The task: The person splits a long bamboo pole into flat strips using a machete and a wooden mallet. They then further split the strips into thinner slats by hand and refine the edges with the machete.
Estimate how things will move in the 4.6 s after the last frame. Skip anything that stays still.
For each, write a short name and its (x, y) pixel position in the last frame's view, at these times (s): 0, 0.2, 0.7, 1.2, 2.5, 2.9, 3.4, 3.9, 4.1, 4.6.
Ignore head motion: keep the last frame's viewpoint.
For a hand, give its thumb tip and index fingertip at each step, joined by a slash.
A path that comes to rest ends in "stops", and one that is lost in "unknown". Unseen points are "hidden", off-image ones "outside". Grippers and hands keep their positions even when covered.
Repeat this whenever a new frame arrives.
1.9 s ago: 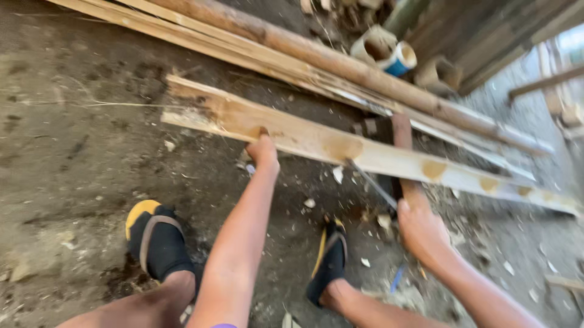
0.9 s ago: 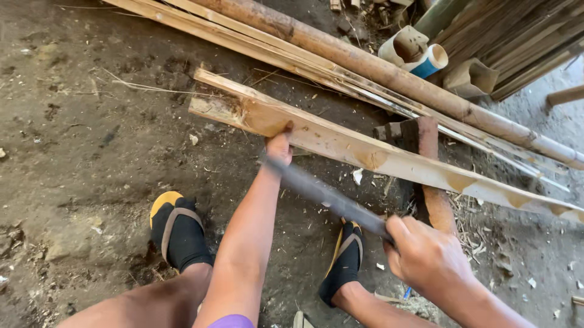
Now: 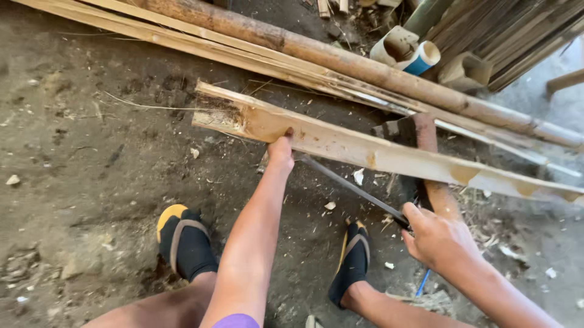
long split bamboo strip: (383, 156) (373, 150) (333, 143) (325, 140) (306, 137) (312, 140) (315, 139) (320, 132) (331, 133) (339, 132)
machete: (360, 192) (419, 190) (405, 185) (336, 225) (324, 220) (420, 182) (409, 195) (399, 175) (416, 164) (439, 176)
left hand: (291, 128)/(285, 123) (234, 120)/(230, 127) (305, 144)/(307, 148) (269, 129)/(274, 129) (284, 129)/(281, 111) (291, 128)/(288, 112) (286, 128)/(280, 112) (282, 124)/(275, 118) (282, 122)/(279, 118) (311, 130)/(311, 139)
right hand: (410, 235)/(418, 221) (431, 227)/(439, 212) (435, 218)/(438, 211) (400, 240)/(401, 225) (392, 234)/(390, 221) (451, 227)/(454, 207) (424, 227)/(428, 214) (428, 221)/(437, 209) (427, 199)/(436, 190) (451, 221)/(461, 210)

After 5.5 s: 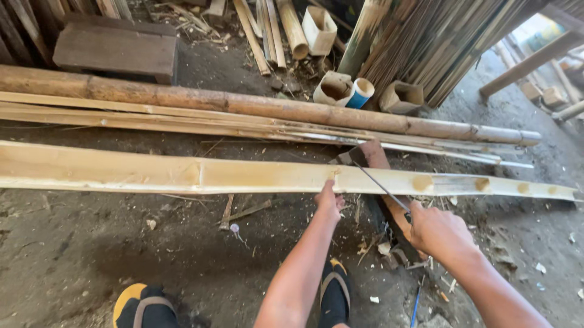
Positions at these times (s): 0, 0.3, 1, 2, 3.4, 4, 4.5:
long split bamboo strip: (301, 178) (305, 183) (268, 188) (258, 181) (255, 186) (281, 190) (267, 195)
machete: (385, 191) (387, 189) (374, 215) (374, 217) (317, 255) (366, 206) (380, 223)
left hand: (333, 176)/(334, 184) (331, 187)/(332, 187) (198, 190)/(204, 183) (179, 178)/(192, 177) (178, 176)/(183, 166) (290, 189)/(289, 191) (213, 202)/(213, 204)
right hand: (413, 222)/(419, 214) (421, 223)/(424, 216) (407, 242)/(406, 234) (403, 244)/(405, 241) (375, 259)/(371, 245) (394, 240)/(398, 223) (415, 248)/(416, 241)

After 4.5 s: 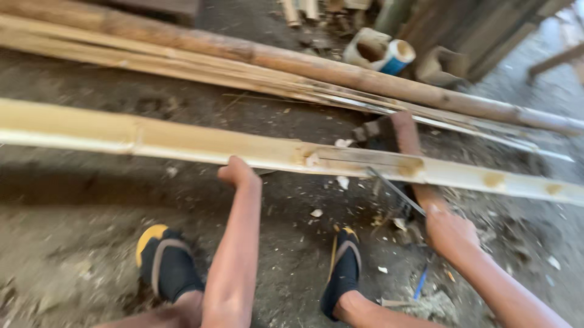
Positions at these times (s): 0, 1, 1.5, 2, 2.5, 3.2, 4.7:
long split bamboo strip: (287, 155) (287, 159) (279, 157) (279, 159) (278, 164) (282, 160) (264, 141)
machete: (401, 195) (335, 226) (358, 202) (408, 198) (292, 236) (398, 188) (412, 194)
left hand: (233, 157)/(232, 159) (239, 147)/(250, 157) (221, 147)/(232, 158) (225, 147)/(234, 156) (235, 152)/(240, 148) (249, 150)/(250, 142) (256, 141)/(257, 146)
right hand: (435, 224)/(437, 217) (398, 239)/(400, 228) (398, 244)/(398, 230) (441, 242)/(445, 229) (378, 249)/(378, 238) (435, 208)/(432, 191) (443, 227)/(447, 223)

